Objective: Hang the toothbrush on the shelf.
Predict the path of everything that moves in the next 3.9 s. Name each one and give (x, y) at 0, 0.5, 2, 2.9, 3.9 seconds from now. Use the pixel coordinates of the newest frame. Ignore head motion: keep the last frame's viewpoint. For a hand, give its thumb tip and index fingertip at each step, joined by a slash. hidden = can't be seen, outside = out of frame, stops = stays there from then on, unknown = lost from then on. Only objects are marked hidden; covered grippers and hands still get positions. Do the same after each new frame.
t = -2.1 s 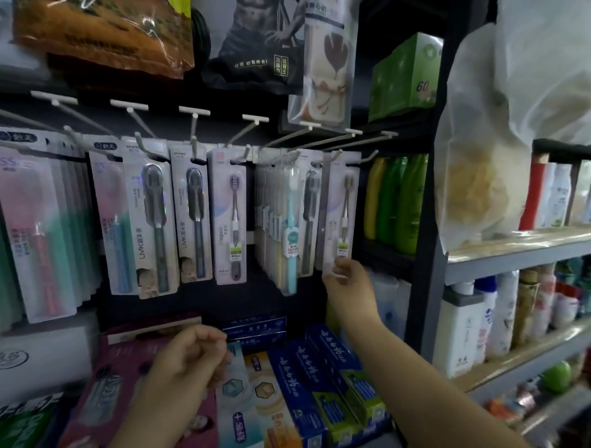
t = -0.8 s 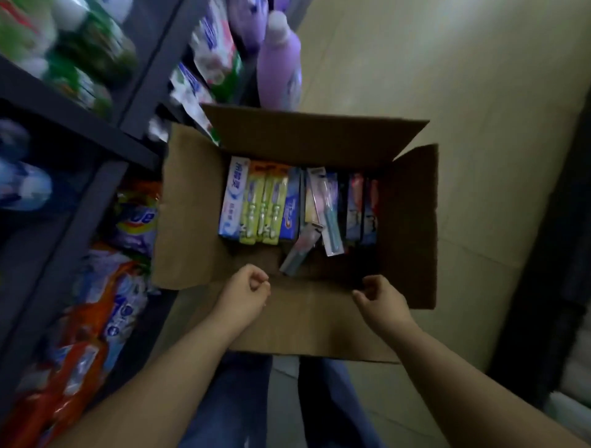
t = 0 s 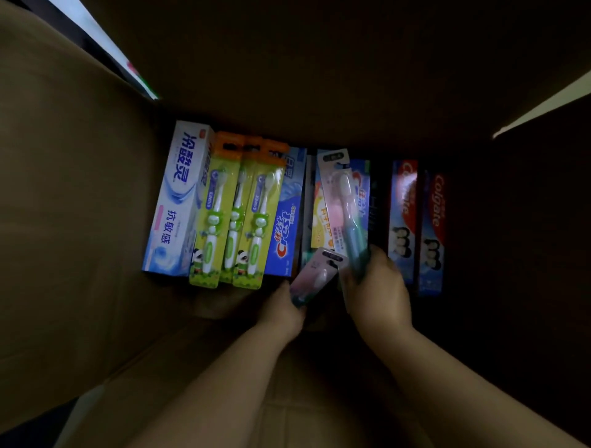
pink and blue toothbrush pack: (345, 220) (358, 276) (241, 317) (135, 362) (103, 361)
pink and blue toothbrush pack: (315, 276) (287, 283) (208, 324) (97, 403) (70, 396)
green children's toothbrush pack: (259, 215) (259, 215) (259, 215) (247, 203) (221, 191)
green children's toothbrush pack: (214, 211) (214, 211) (214, 211) (214, 211) (209, 196)
blue and yellow toothpaste box: (323, 214) (323, 214) (350, 203) (345, 204) (345, 204)
left hand: (305, 302)/(296, 283) (295, 307)/(291, 298) (246, 319)/(237, 291) (163, 366)/(150, 320) (138, 362)/(141, 297)
right hand: (346, 263)/(368, 244) (337, 322)/(348, 309) (337, 272)/(327, 227) (228, 259)/(265, 235) (193, 232)/(225, 227)

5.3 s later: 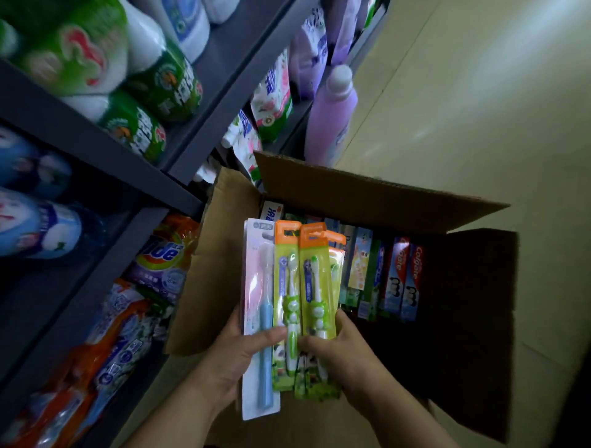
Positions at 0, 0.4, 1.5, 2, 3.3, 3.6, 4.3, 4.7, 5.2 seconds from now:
green children's toothbrush pack: (318, 312) (407, 331) hidden hidden hidden hidden hidden hidden hidden
green children's toothbrush pack: (336, 277) (490, 207) hidden hidden hidden hidden hidden hidden hidden
left hand: (293, 336)/(279, 297) (298, 405)/(247, 300) unknown
right hand: (296, 344)/(302, 317) outside/(367, 333) unknown

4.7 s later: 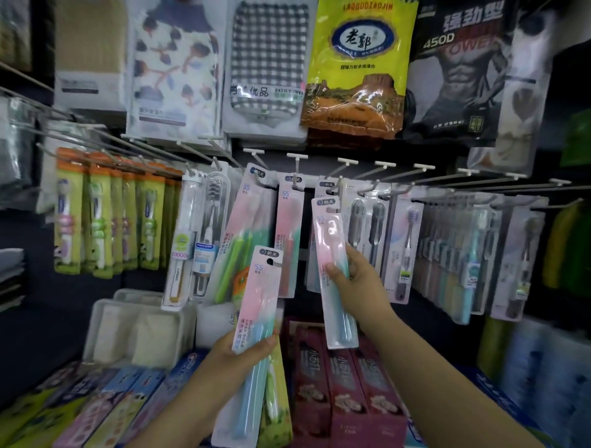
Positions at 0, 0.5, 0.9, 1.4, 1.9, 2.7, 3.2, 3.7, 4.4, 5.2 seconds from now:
pink and blue toothbrush pack: (334, 272) (322, 245) (326, 243) (320, 235) (320, 235) (320, 235) (320, 235) hidden hidden hidden
pink and blue toothbrush pack: (250, 346) (251, 332) (247, 330) (261, 340) (314, 297) (318, 245) (331, 242) (321, 240) stops
green children's toothbrush pack: (275, 388) (274, 368) (270, 366) (277, 381) (266, 358) (253, 344) (257, 346) (280, 366) (211, 383) (133, 224)
green children's toothbrush pack: hidden hidden hidden hidden hidden hidden hidden hidden (167, 410) outside
green children's toothbrush pack: hidden hidden hidden hidden (245, 348) (232, 343) (237, 345) (257, 362) (157, 391) (26, 295)
left hand: (280, 335)/(275, 324) (268, 321)/(272, 315) (266, 318)/(269, 309) (278, 331)/(282, 323) (266, 338)/(281, 339) (256, 342)/(270, 319) (257, 344)/(267, 323) (282, 364)/(256, 321) (193, 367)/(172, 346) (53, 306)/(52, 285)
right hand: (328, 261)/(335, 242) (318, 234)/(334, 226) (321, 237)/(333, 237) (274, 307)/(280, 313) (310, 270)/(310, 269) (320, 220)/(331, 216) (328, 235)/(341, 233) (264, 342)/(276, 337) (208, 350)/(204, 346) (152, 208)/(159, 214)

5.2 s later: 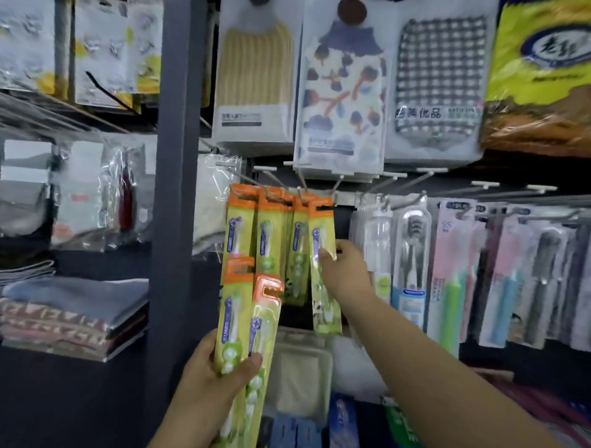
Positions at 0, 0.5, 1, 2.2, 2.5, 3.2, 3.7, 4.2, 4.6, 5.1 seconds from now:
green children's toothbrush pack: (324, 266) (326, 255) (324, 249) hidden hidden hidden hidden hidden hidden hidden
green children's toothbrush pack: (260, 360) (259, 338) (262, 364) (326, 259) (323, 252) (312, 257) (312, 257) (312, 257) (312, 257) hidden
green children's toothbrush pack: hidden hidden hidden (246, 345) (250, 346) (283, 358) (320, 259) (318, 257) (329, 254) (329, 254)
green children's toothbrush pack: (233, 349) (238, 337) (243, 356) (226, 353) (233, 352) (259, 362) (240, 360) (232, 356) (256, 364) (321, 262)
left hand: (260, 362)/(253, 337) (263, 361)/(258, 332) (272, 361)/(262, 335) (262, 366)/(244, 334) (260, 370)/(250, 342) (286, 364)/(274, 333) (266, 375)/(258, 352) (268, 375)/(251, 346) (279, 382)/(272, 347) (264, 393)/(264, 385)
right hand: (322, 245)/(322, 250) (330, 245)/(332, 249) (299, 321)/(303, 317) (332, 237)/(337, 234) (314, 284)/(318, 289) (297, 332)/(292, 339) (334, 235)/(338, 226) (333, 253)/(335, 252) (261, 336)/(258, 340) (320, 236)/(331, 230)

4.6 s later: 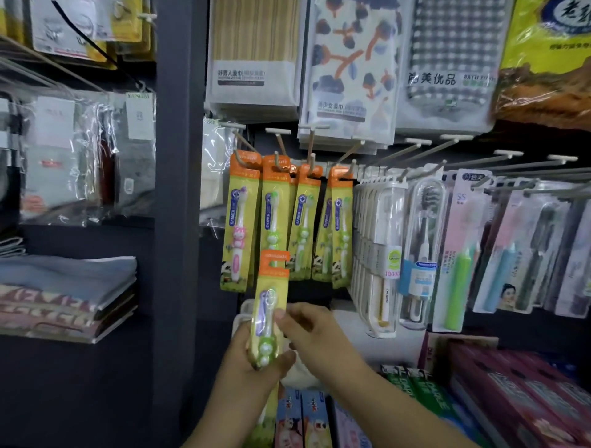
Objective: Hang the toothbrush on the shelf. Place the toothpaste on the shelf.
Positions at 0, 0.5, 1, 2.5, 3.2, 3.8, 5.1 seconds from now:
green children's toothbrush pack: (268, 340) (330, 236) (332, 235) hidden hidden hidden hidden
left hand: (293, 356)/(283, 322) (276, 368)/(276, 360) (255, 374)/(256, 369) outside outside outside outside
right hand: (272, 311)/(268, 315) (331, 209)/(339, 203) (333, 218)/(342, 213) unknown

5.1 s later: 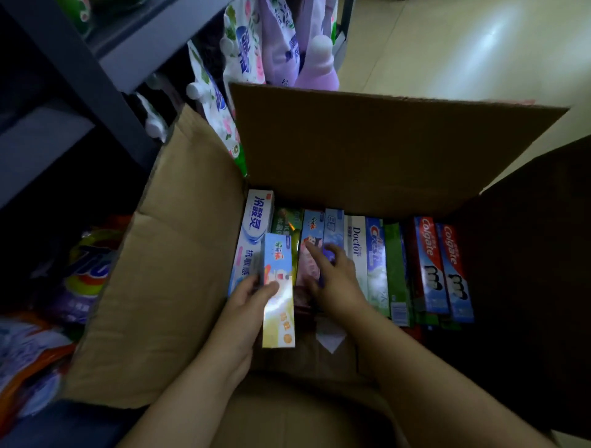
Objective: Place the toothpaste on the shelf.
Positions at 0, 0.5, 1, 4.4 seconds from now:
blue and yellow toothpaste box: (278, 290) (265, 278) (256, 279) hidden
blue and pink toothpaste box: (309, 249) (320, 264) (283, 278) hidden
left hand: (277, 280)/(277, 266) (266, 276)/(263, 251) (278, 270)/(274, 250) unknown
right hand: (305, 274)/(308, 238) (309, 283)/(333, 247) (266, 319)/(279, 274) unknown

